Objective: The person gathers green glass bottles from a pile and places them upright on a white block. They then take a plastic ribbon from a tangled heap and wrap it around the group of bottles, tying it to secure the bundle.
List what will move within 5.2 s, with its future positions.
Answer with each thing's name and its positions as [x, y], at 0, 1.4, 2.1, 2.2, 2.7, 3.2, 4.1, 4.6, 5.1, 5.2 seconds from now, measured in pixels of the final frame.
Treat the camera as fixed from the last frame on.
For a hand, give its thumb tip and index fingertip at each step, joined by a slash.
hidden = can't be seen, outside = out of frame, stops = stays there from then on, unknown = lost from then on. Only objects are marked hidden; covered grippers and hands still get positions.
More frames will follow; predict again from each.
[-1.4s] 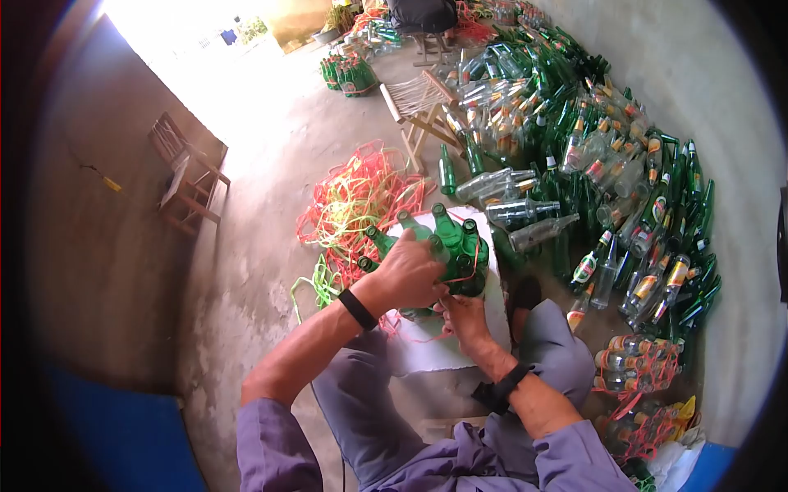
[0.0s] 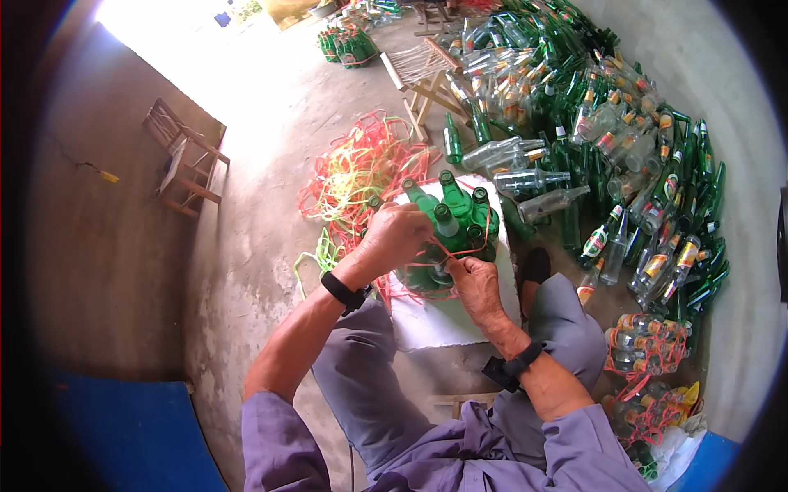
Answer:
red plastic ribbon: [445, 253] [440, 248] [446, 252] [448, 253] [458, 261] [464, 260] [464, 262] [463, 268] stops
left hand: [422, 235]/[425, 232] [387, 215]/[393, 212] [394, 215]/[401, 214] [400, 234]/[406, 215] [441, 265]/[440, 241] [439, 255]/[434, 237] [459, 369]/[462, 351] [494, 418]/[503, 395] [436, 332]/[436, 308] [433, 300]/[432, 274]
right hand: [451, 260]/[450, 280] [452, 259]/[449, 264] [464, 262]/[466, 278] [466, 265]/[468, 281] [472, 266]/[479, 286] [482, 269]/[487, 284] [482, 276]/[484, 292] [481, 277]/[484, 295] stops

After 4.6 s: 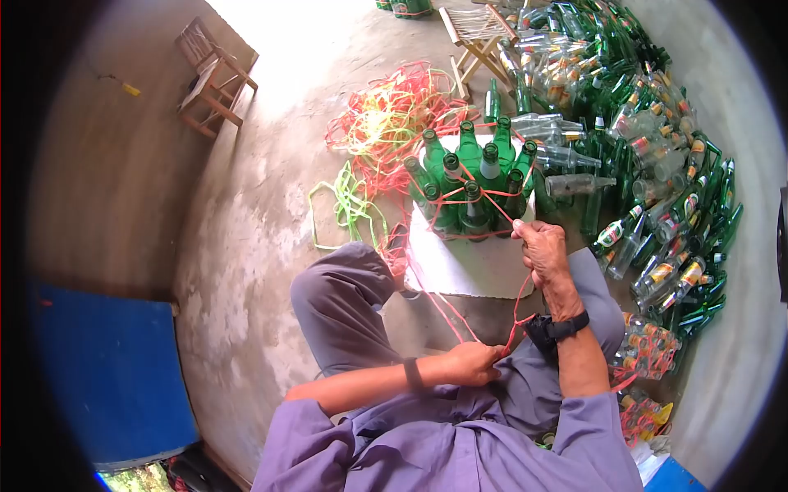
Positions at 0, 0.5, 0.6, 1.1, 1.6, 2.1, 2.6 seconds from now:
red plastic ribbon: [500, 212] [499, 212] [500, 213] [508, 214] [519, 215] [530, 204] [502, 197]
left hand: [498, 373]/[509, 352] [469, 264]/[476, 238] [476, 228]/[482, 200] [482, 201]/[493, 186] [501, 212]/[512, 202] [495, 204]/[500, 200] [489, 202]/[497, 199]
right hand: [517, 223]/[517, 240] [513, 227]/[512, 243] [513, 227]/[512, 243] [524, 226]/[528, 246] [530, 223]/[531, 238] [528, 219]/[520, 230] [491, 226]/[491, 231]

